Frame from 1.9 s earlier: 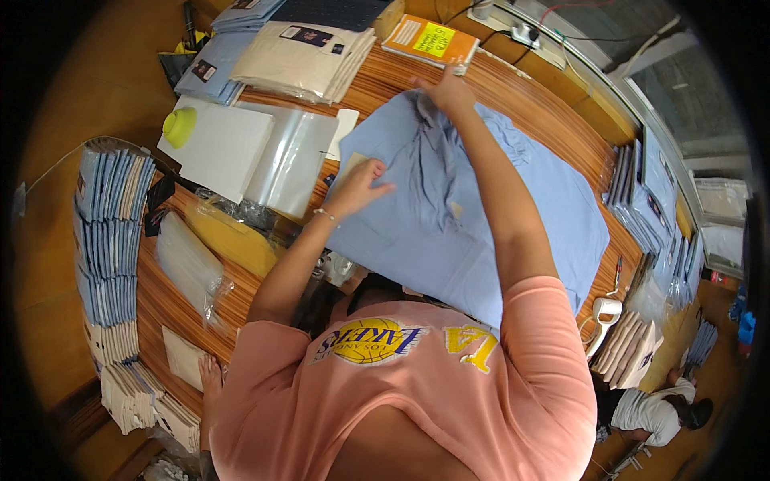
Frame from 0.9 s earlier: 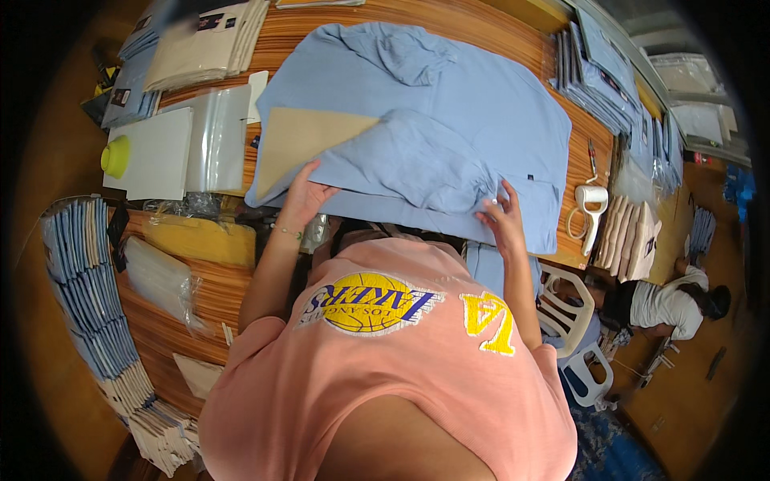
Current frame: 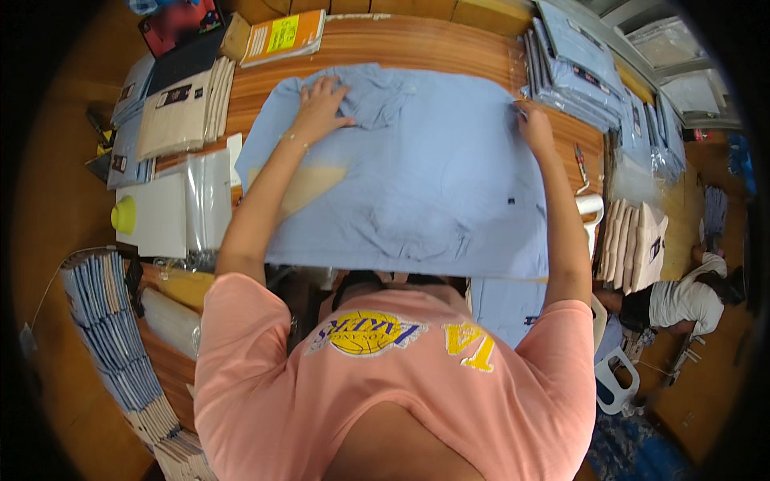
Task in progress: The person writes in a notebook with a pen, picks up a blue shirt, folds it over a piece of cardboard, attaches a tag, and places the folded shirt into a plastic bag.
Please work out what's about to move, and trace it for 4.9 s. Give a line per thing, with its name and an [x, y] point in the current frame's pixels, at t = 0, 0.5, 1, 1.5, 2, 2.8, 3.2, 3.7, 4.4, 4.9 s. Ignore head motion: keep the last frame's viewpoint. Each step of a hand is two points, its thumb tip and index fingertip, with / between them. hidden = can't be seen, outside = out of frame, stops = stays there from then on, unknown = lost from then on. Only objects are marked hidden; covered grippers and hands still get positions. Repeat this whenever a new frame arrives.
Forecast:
light blue shirt: [403, 171] [408, 171] [398, 202] [402, 215] [406, 219] [378, 228] [345, 227] [340, 226] [374, 221] [373, 221]
left hand: [346, 100]/[344, 80] [308, 78]/[293, 75] [242, 164]/[239, 151] [355, 258]/[350, 245] [355, 245]/[351, 234] [378, 236]/[384, 212] [234, 199]/[246, 191] [323, 235]/[319, 233] [269, 185]/[263, 183] [265, 181]/[260, 174]
right hand: [519, 116]/[517, 103] [513, 110]/[511, 104] [577, 205]/[578, 199] [552, 257]/[551, 251] [542, 250]/[545, 246] [464, 170]/[469, 146] [287, 154]/[280, 147] [368, 304]/[380, 289] [497, 199]/[496, 197] [499, 201]/[500, 202]

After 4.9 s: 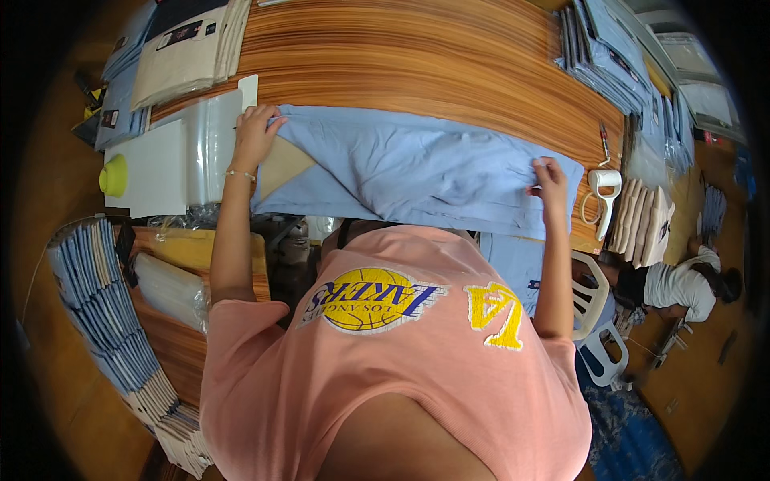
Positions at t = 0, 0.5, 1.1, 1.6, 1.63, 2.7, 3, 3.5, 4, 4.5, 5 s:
light blue shirt: [409, 168] [423, 166] [443, 169] [431, 171] [428, 170] [406, 165] [404, 167] [407, 174] [407, 163] [437, 137] [435, 137]
tan cardboard sheet: [282, 165] [282, 165] [282, 165] [282, 165] [282, 165] [282, 165] [282, 165] [282, 165] [296, 148] [383, 85] [388, 87]
left hand: [285, 121]/[278, 113] [502, 183]/[510, 156] [513, 189]/[524, 173] [483, 159]/[485, 164] [484, 162]/[483, 166] [516, 210]/[517, 183] [516, 184]/[514, 181] [499, 232]/[485, 189] [487, 221]/[486, 194] [373, 138]/[356, 124] [359, 124]/[360, 119]
right hand: [535, 163]/[535, 164] [558, 177]/[558, 178] [543, 210]/[557, 193] [524, 216]/[525, 181] [522, 216]/[519, 184] [519, 152]/[520, 149] [519, 154]/[520, 148] [524, 161]/[511, 156] [528, 166]/[505, 166] [458, 92]/[460, 79] [448, 88]/[455, 86]

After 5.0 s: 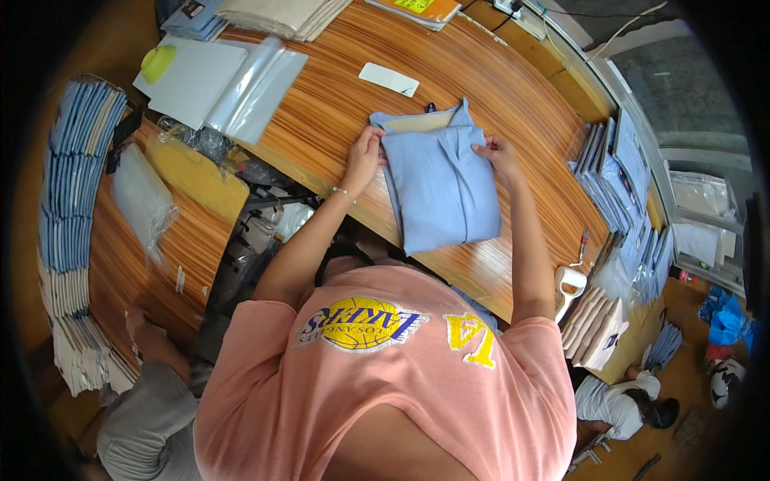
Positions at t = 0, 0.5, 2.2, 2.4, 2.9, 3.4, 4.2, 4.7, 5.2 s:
left hand: [381, 138]/[384, 135] [381, 134]/[381, 131] [390, 169]/[385, 169] [389, 162]/[382, 171] [389, 175]/[375, 163] [420, 150]/[426, 145] [430, 134]/[439, 126] [430, 133]/[441, 124] [411, 113]/[437, 112]
right hand: [469, 145]/[475, 146] [464, 133]/[471, 139] [466, 139]/[465, 118] [471, 154]/[472, 128] [463, 144]/[468, 121] [466, 142]/[477, 126] [465, 223]/[471, 222] [457, 231]/[462, 225] [462, 221]/[472, 220]

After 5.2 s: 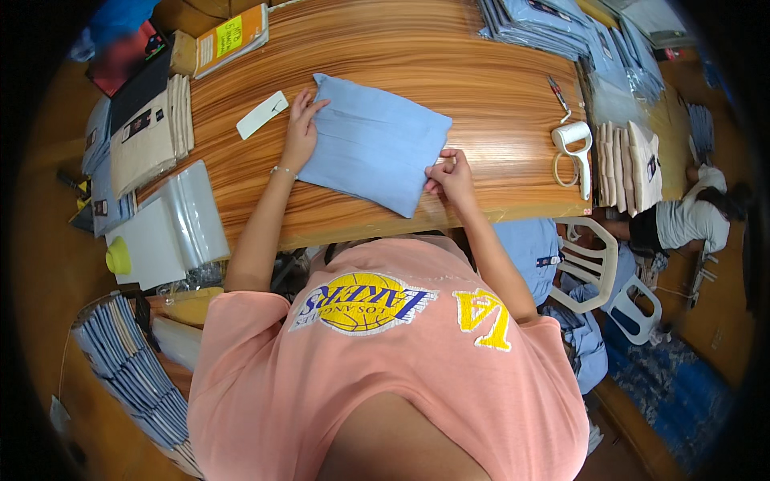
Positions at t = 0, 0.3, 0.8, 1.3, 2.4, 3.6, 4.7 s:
light blue shirt: [371, 144] [366, 143] [370, 142] [355, 147] [396, 160] [390, 168] [390, 168]
navy and white hang tag: [262, 114] [262, 114] [262, 114] [262, 114] [262, 114] [446, 167] [433, 144]
left hand: [313, 120]/[329, 101] [306, 122]/[317, 100] [310, 117]/[316, 102] [304, 176]/[304, 174] [348, 225]/[351, 215] [402, 186]/[404, 178] [399, 151]/[396, 148]
right hand: [430, 166]/[439, 158] [434, 160]/[440, 156] [428, 172]/[434, 167] [326, 97]/[339, 79] [472, 200]/[470, 198] [470, 157]/[459, 149] [540, 97]/[546, 88]

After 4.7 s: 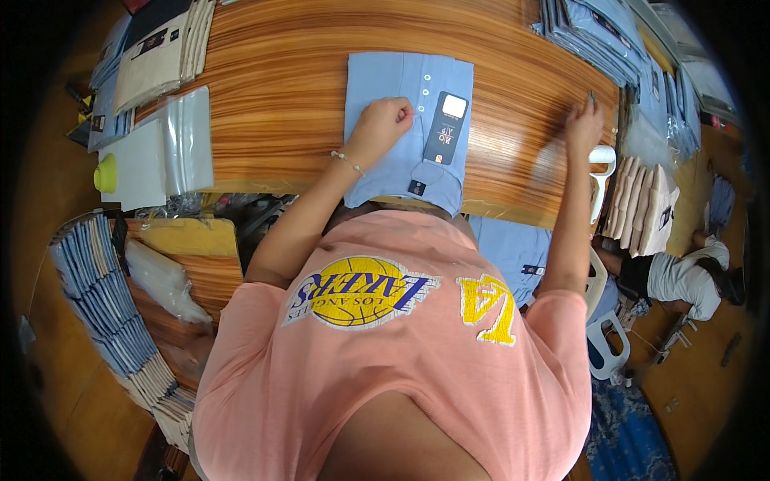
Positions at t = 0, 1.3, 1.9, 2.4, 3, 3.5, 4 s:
red thread snips: [591, 103] [417, 156] [410, 145] [409, 145] [417, 135] [418, 128] [417, 126]
right hand: [572, 104]/[580, 97] [423, 148]/[423, 143] [423, 140]/[423, 139] [426, 140]/[426, 138] [424, 152]/[432, 143] [424, 147]/[433, 140] [426, 142]/[433, 137]

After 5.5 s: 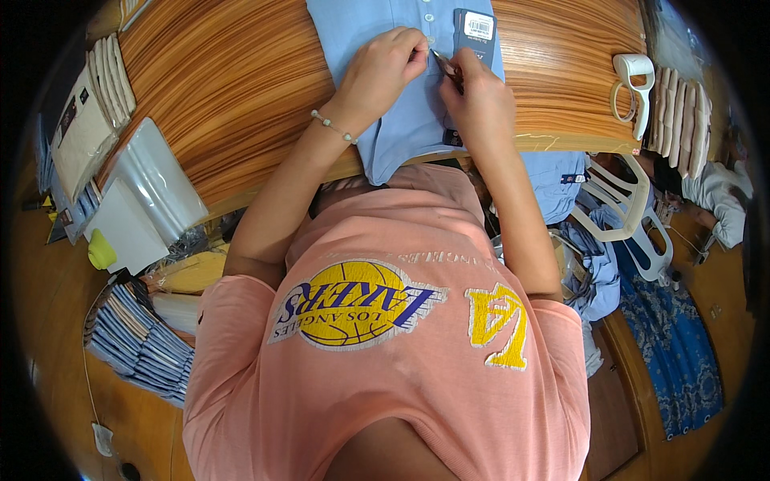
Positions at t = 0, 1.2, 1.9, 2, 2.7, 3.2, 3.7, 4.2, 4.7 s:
light blue shirt: [411, 90] [411, 90] [411, 90] [411, 90] [411, 90] [415, 66] [413, 72] [403, 51] [403, 51]
navy and white hang tag: [474, 38] [474, 38] [474, 38] [474, 38] [463, 57] [455, 41] [457, 53] stops
red thread snips: [446, 66] [444, 57] [439, 56] [442, 56] [584, 45] stops
left hand: [421, 56]/[417, 50] [415, 44]/[411, 41] [418, 44]/[413, 47] [414, 45]/[409, 46] [416, 125]/[406, 106] [420, 142]/[430, 109] [372, 137]/[365, 107] [163, 182]/[157, 181] [156, 190]/[162, 189]
right hand: [450, 80]/[460, 70] [445, 68]/[461, 62] [438, 65]/[451, 60] [448, 62]/[461, 57] [469, 39]/[486, 18] [458, 21]/outside [470, 13]/outside [225, 165]/[210, 153] [187, 192]/[164, 172]

